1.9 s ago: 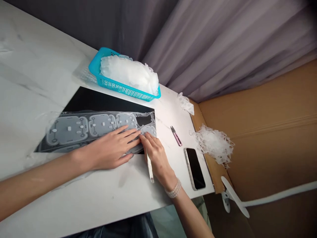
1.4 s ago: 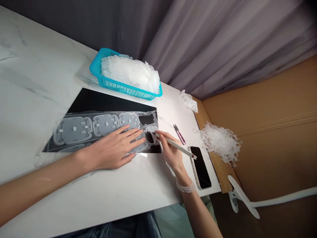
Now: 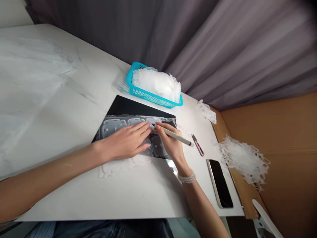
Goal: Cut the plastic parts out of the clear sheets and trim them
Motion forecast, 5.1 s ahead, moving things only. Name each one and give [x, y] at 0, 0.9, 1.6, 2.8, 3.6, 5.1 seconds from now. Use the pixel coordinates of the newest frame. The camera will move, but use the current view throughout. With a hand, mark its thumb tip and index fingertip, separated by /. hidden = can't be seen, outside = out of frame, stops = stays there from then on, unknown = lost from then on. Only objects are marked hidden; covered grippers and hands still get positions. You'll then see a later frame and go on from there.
white craft knife: [173, 135] [161, 147] [200, 134] hidden [189, 134] [159, 129]
clear molded plastic sheet: [136, 140] [137, 142] [141, 138] [151, 140] [144, 142] [133, 139]
translucent plastic part: [153, 122] [153, 122] [173, 123] hidden hidden hidden
translucent plastic part: [136, 123] hidden hidden [149, 123] [141, 125] [141, 125]
left hand: [149, 145]/[152, 130] [141, 142]/[146, 130] [139, 141]/[146, 129] [159, 122]/[159, 117] [139, 104]/[147, 109] [122, 132]/[132, 122]
right hand: [158, 125]/[155, 124] [150, 131]/[145, 132] [188, 123]/[185, 120] unknown

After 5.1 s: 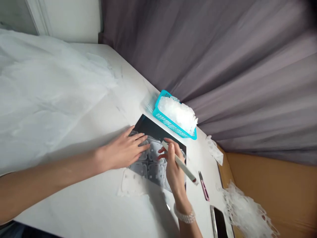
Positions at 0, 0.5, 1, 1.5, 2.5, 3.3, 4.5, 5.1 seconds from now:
white craft knife: [180, 163] [169, 160] [164, 174] [140, 167] [200, 195] [188, 161] hidden [202, 159]
clear molded plastic sheet: [149, 164] [149, 164] [149, 164] [149, 164] [157, 167] [153, 165] stops
translucent plastic part: [155, 150] [155, 150] [155, 150] [155, 150] [155, 157] [159, 143] [159, 144] [161, 148]
left hand: [141, 152]/[151, 144] [141, 150]/[150, 144] [141, 150]/[150, 143] [139, 150]/[149, 142] [171, 159]/[166, 158] [174, 135]/[172, 134] [166, 135]/[171, 139] [168, 142]/[173, 143]
right hand: [173, 143]/[165, 139] [154, 146]/[150, 148] [153, 154]/[147, 156] [147, 152]/[144, 141] [189, 163]/[176, 161] [183, 146]/[189, 157] unknown

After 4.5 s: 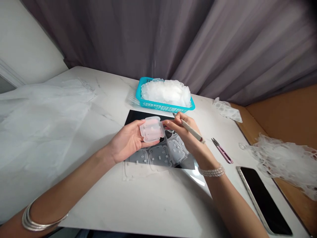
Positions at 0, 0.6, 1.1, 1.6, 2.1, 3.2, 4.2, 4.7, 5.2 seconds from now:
white craft knife: hidden [189, 125] [192, 125] [187, 128] [189, 88] [187, 137] [169, 134] [156, 133] [154, 142]
clear molded plastic sheet: [155, 152] [155, 152] [155, 152] [155, 152] [155, 152] [151, 152] [148, 146] stops
translucent plastic part: [152, 130] [153, 133] [154, 132] [151, 130] [192, 72] hidden hidden hidden hidden
translucent plastic part: hidden hidden hidden hidden [138, 139] [136, 137] [147, 127] stops
left hand: [146, 119]/[157, 120] [150, 125]/[159, 123] [151, 124]/[160, 126] [147, 122]/[157, 125] [139, 120]/[142, 115] [137, 126]/[134, 126] [137, 145]/[145, 137] [139, 145]/[143, 138] [136, 146]/[144, 141]

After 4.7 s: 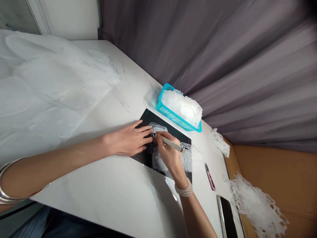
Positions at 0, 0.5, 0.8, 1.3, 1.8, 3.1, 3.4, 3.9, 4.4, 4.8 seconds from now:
white craft knife: [169, 142] [165, 150] [159, 153] [147, 160] [149, 151] [206, 150] [189, 141] [188, 145] [206, 147] [212, 148]
clear molded plastic sheet: [163, 155] [163, 155] [163, 155] [163, 155] [163, 155] [178, 156] [172, 155] stops
translucent plastic part: [159, 132] [159, 132] [159, 132] [159, 132] [159, 132] [166, 142] [168, 143] [166, 131] [167, 135] [174, 130]
left hand: [146, 146]/[151, 140] [145, 146]/[151, 144] [144, 145]/[152, 142] [144, 145]/[148, 145] [144, 146]/[152, 144] [177, 141]/[172, 141] [174, 142]/[172, 145] [177, 122]/[175, 122] [174, 125]/[175, 128] [169, 125]/[168, 124]
right hand: [159, 134]/[153, 135] [158, 137]/[153, 140] [156, 139]/[150, 139] [153, 143]/[146, 138] [154, 139]/[149, 127] [197, 137]/[192, 144] [176, 133]/[184, 139] [184, 132]/[191, 141] [184, 136]/[194, 142] [191, 132]/[200, 142]

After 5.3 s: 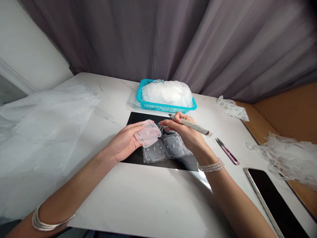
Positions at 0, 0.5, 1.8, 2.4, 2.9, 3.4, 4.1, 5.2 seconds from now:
white craft knife: [191, 125] [186, 128] [175, 136] [169, 141] [174, 140] [171, 143] [173, 143] [228, 159]
pink thread snips: [228, 151] [228, 151] [228, 151] [228, 151] [228, 151] [228, 151] [228, 151] [223, 146]
translucent plastic part: [148, 134] [150, 136] [149, 137] [148, 138] [147, 137] [147, 137] [147, 137] [147, 144]
left hand: [147, 124]/[155, 121] [151, 126]/[158, 124] [149, 128]/[156, 125] [154, 131]/[156, 134] [154, 132]/[149, 139] [154, 132]/[144, 141] [152, 131]/[148, 139] [155, 132]/[155, 135]
right hand: [165, 118]/[179, 123] [160, 122]/[175, 125] [163, 129]/[169, 129] [165, 130]/[167, 133] [160, 130]/[168, 132] [160, 132]/[167, 135] [160, 131]/[168, 134] [228, 151]/[230, 153]

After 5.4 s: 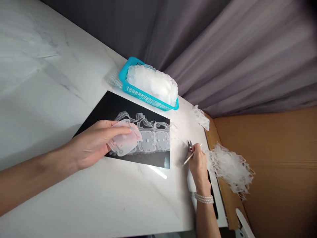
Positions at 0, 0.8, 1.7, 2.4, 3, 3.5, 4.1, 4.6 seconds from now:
white craft knife: [189, 157] [167, 168] [168, 169] [167, 168] [166, 169] [186, 169] [190, 180] [171, 178]
pink thread snips: [191, 147] [151, 150] [153, 152] [152, 151] [152, 151] [171, 143] [174, 154] [155, 161]
translucent plastic part: [125, 138] [130, 150] [132, 153] [131, 152] [131, 153] [132, 152] [132, 152] [134, 158]
left hand: [136, 126]/[137, 127] [145, 140]/[153, 140] [145, 144]/[152, 144] [146, 144]/[153, 143] [147, 142]/[154, 140] [146, 141]/[149, 150] [146, 144]/[148, 153] [145, 153]/[152, 153]
right hand: [193, 153]/[193, 153] [150, 155]/[165, 164] [153, 158]/[164, 168] [152, 155]/[163, 169] [151, 155]/[162, 170] [173, 149]/[181, 163] [177, 155]/[186, 170] [155, 165]/[168, 182]

